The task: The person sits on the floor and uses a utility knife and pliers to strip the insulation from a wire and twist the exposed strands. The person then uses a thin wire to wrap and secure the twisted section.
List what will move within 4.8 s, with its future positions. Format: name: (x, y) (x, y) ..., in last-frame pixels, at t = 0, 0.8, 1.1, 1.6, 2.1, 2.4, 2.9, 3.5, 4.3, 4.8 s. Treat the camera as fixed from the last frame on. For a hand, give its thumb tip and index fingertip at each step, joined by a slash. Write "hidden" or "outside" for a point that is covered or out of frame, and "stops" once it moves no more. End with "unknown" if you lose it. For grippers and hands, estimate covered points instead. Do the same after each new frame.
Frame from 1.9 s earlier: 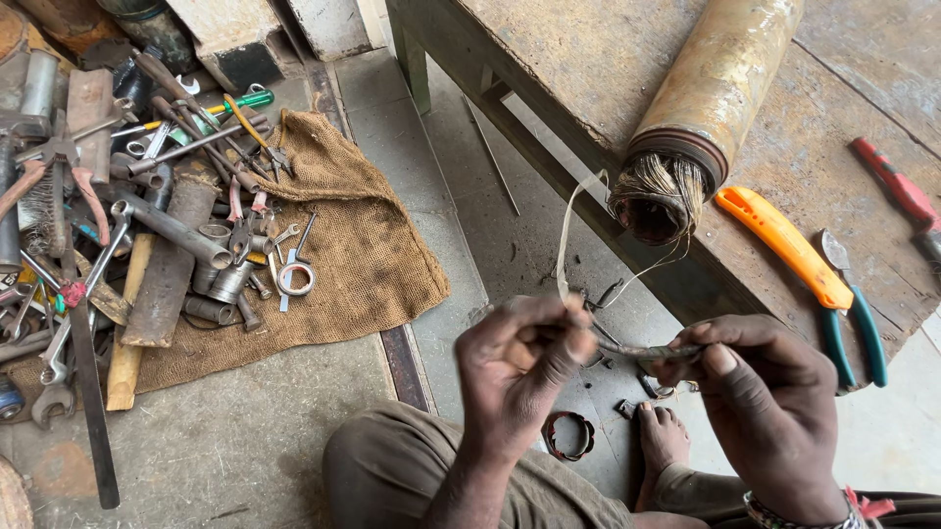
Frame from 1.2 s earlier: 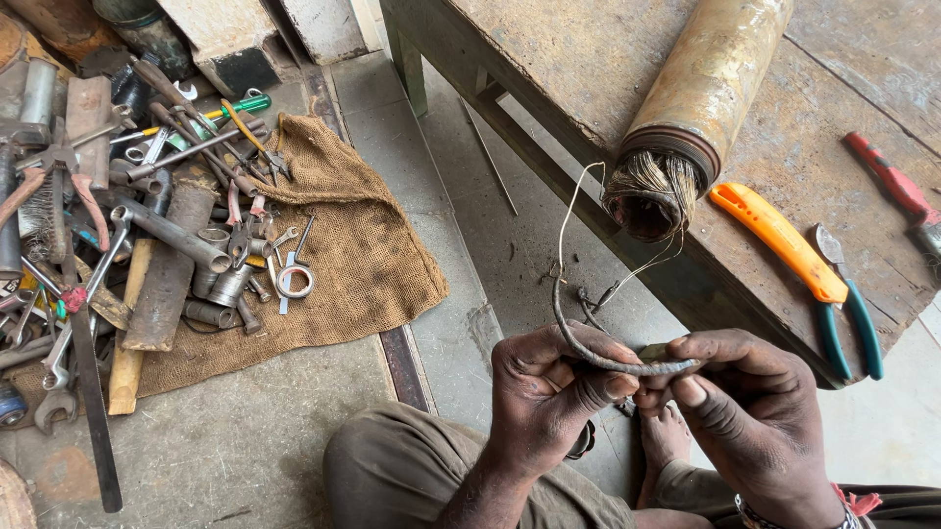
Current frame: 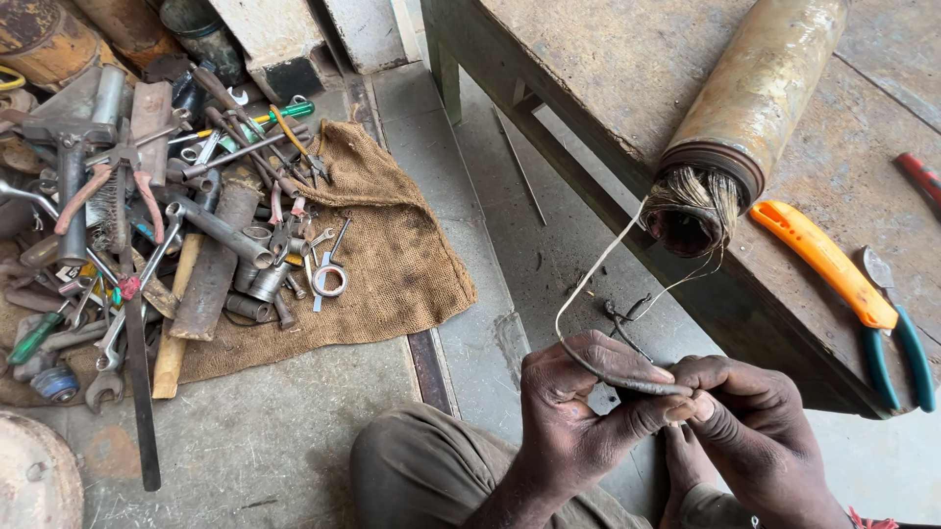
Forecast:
tape-wrapped motor lead wire: (570, 350) (588, 341) (627, 332) (632, 333) (630, 333) (632, 333) (632, 334) (617, 335) (692, 340) (640, 321)
left hand: (686, 406)/(666, 387) (637, 359)/(651, 350) (642, 363)/(638, 362) (637, 363)/(629, 361) (635, 363)/(629, 361) (636, 364)/(626, 368) (636, 363)/(637, 362) (641, 364)/(652, 355) (688, 390)/(683, 339) (643, 357)/(646, 335)
right hand: (690, 401)/(674, 392) (709, 409)/(687, 459) (702, 405)/(654, 424) (693, 411)/(657, 420) (690, 410)/(659, 419) (698, 417)/(665, 431) (693, 430)/(672, 442) (676, 427)/(638, 435) (704, 402)/(733, 408) (698, 413)/(669, 398)

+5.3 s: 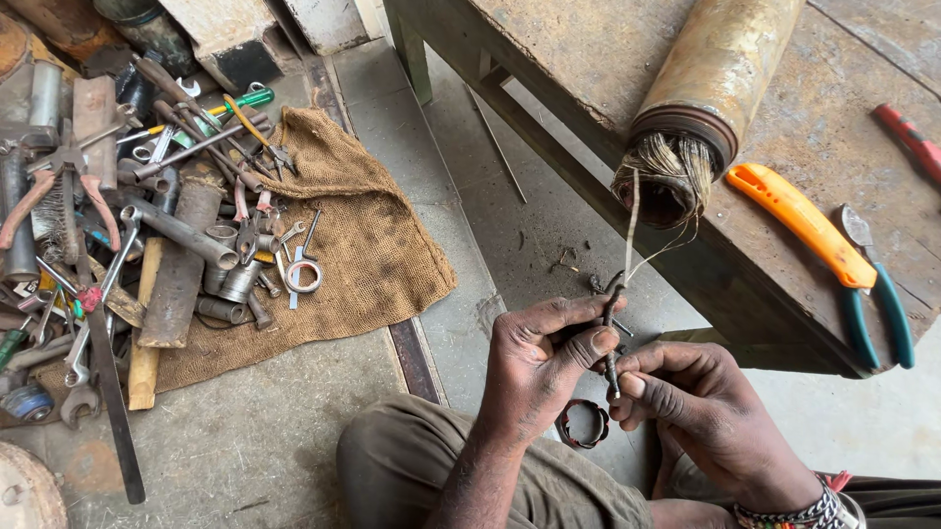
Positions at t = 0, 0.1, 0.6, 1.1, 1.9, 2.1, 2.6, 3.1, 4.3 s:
tape-wrapped motor lead wire: (612, 298) (615, 294) (644, 293) (657, 299) (633, 304) (533, 305) (547, 286) (524, 303) (616, 264)
left hand: (611, 333)/(616, 301) (610, 332)/(612, 300) (608, 331)/(604, 297) (613, 337)/(610, 305) (613, 333)/(603, 324) (607, 333)/(607, 327) (596, 328)/(604, 324) (618, 343)/(603, 348) (633, 335)/(635, 326)
right hand: (639, 382)/(619, 378) (637, 381)/(617, 377) (625, 375)/(611, 376) (622, 383)/(617, 390) (622, 368)/(624, 356) (614, 364)/(619, 373) (632, 347)/(603, 358) (608, 359)/(603, 359) (632, 338)/(625, 332)

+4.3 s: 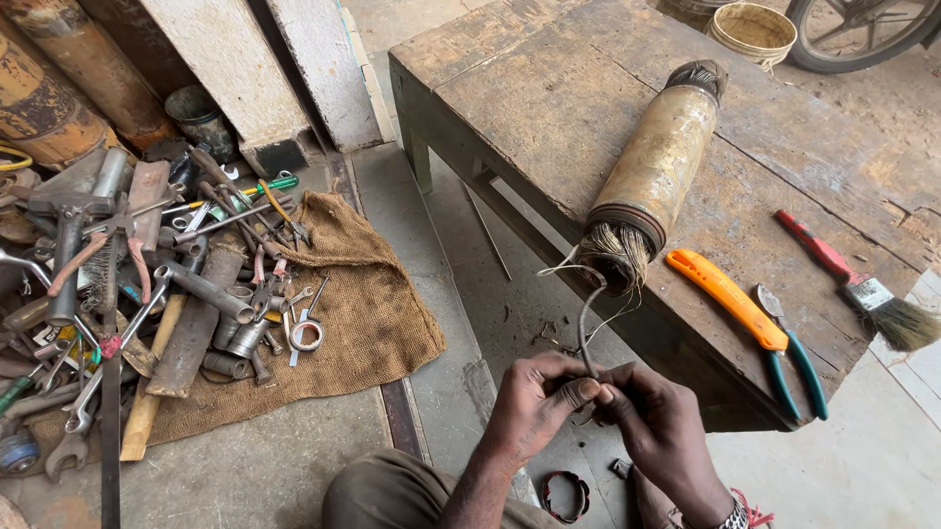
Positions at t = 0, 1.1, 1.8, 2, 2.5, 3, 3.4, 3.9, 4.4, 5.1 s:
tape-wrapped motor lead wire: (582, 320) (554, 329) (559, 328) (567, 348) (550, 342) (557, 354) (536, 353) (550, 356) (566, 369) (546, 345)
left hand: (597, 383)/(601, 377) (586, 367)/(580, 380) (596, 369)/(583, 377) (590, 375)/(589, 375) (573, 360)/(571, 356) (591, 394)/(587, 388) (569, 360)/(566, 358) (582, 377)/(582, 378) (602, 409)/(603, 405) (566, 358)/(584, 352)
right hand: (600, 392)/(595, 387) (600, 422)/(593, 387) (597, 392)/(603, 382) (606, 380)/(602, 387) (591, 392)/(577, 403) (632, 377)/(630, 400) (576, 415)/(583, 439) (609, 407)/(596, 411) (710, 376)/(701, 395) (676, 414)/(672, 369)

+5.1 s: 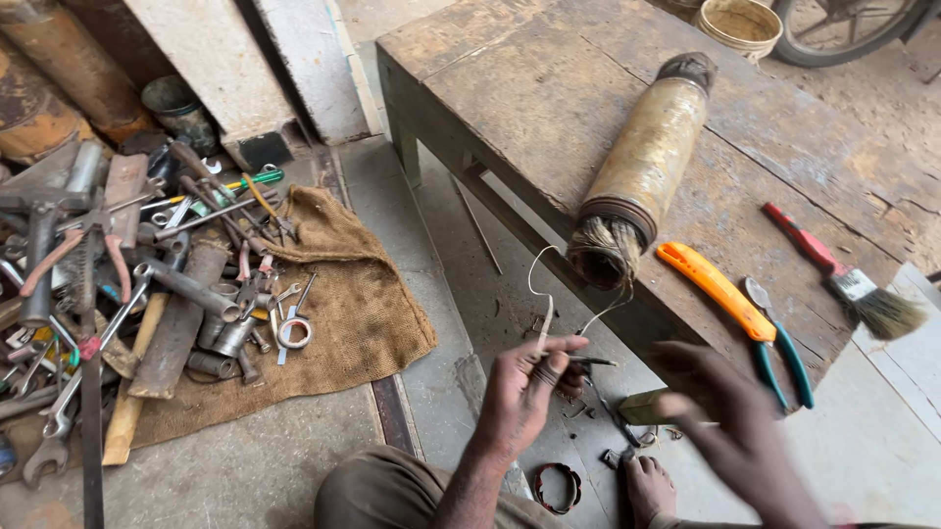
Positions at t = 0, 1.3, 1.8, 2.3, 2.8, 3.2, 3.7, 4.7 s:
tape-wrapped motor lead wire: (541, 341) (529, 366) (499, 346) (577, 338) (530, 354) (561, 356) (556, 334) (521, 344)
left hand: (561, 354)/(579, 348) (585, 382)/(585, 389) (555, 350)/(562, 347) (565, 375)/(586, 366) (583, 394)/(594, 391) (583, 369)/(586, 367) (555, 346)/(551, 347) (552, 351)/(547, 351)
right hand: (672, 409)/(667, 363) (591, 411)/(587, 422) (595, 437)/(610, 466) (613, 418)/(621, 441) (649, 381)/(652, 409) (575, 415)/(575, 425) (617, 432)/(613, 435) (658, 427)/(652, 436)

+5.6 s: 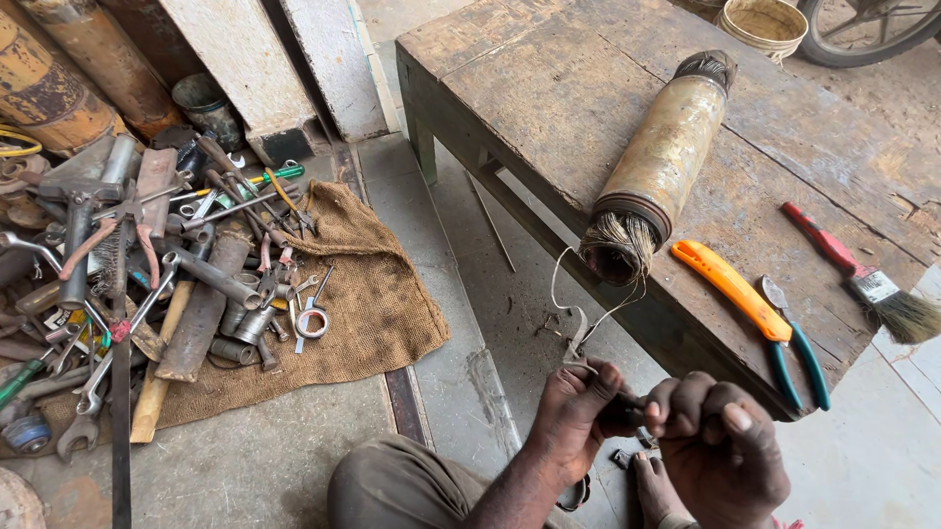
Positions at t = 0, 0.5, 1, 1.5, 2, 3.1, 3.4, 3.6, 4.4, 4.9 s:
tape-wrapped motor lead wire: (573, 350) (620, 354) (577, 368) (589, 329) (502, 287) (590, 365) (592, 358) (584, 347) (636, 382) (575, 355)
left hand: (610, 370)/(616, 383) (631, 399)/(617, 383) (644, 442)/(653, 425) (596, 376)/(602, 370) (572, 351)/(567, 347) (607, 434)/(605, 434) (614, 424)/(610, 420) (597, 393)/(587, 380) (618, 437)/(634, 446) (595, 401)/(596, 402)
right hand: (745, 419)/(718, 449) (736, 419)/(722, 443) (771, 370)/(764, 402) (702, 364)/(689, 393) (694, 356)/(705, 396) (714, 326)/(730, 371) (709, 326)/(725, 372) (715, 339)/(730, 393) (619, 337)/(637, 362) (603, 395)/(596, 371)

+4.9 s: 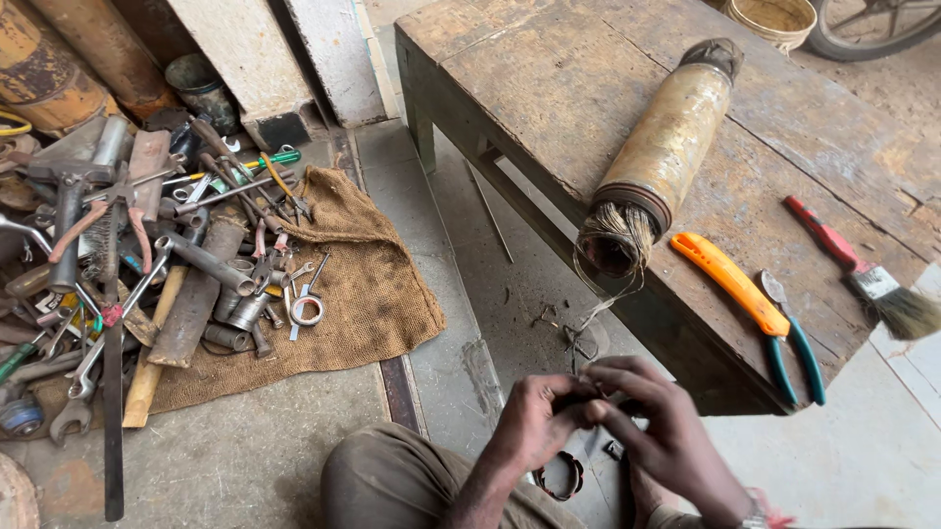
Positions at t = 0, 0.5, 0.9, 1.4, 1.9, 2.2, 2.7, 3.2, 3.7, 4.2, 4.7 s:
tape-wrapped motor lead wire: (575, 360) (594, 380) (584, 371) (591, 368) (611, 370) (632, 375) (566, 328) (648, 364) (597, 350) (595, 346) (583, 347)
left hand: (596, 409)/(597, 409) (561, 394)/(561, 368) (585, 412)/(582, 395) (574, 308)/(586, 306) (578, 262)/(576, 266) (605, 375)/(618, 366) (589, 361)/(584, 358) (621, 403)/(608, 390) (604, 390)/(616, 388) (576, 363)/(580, 361) (605, 385)/(593, 372)
right hand: (605, 404)/(598, 378) (586, 428)/(587, 425) (578, 420)/(575, 416) (595, 425)/(598, 382) (633, 456)/(627, 449) (643, 437)/(629, 433) (598, 433)/(646, 378) (620, 411)/(617, 400) (615, 381)/(612, 382) (614, 393)/(617, 391) (634, 381)/(636, 379)

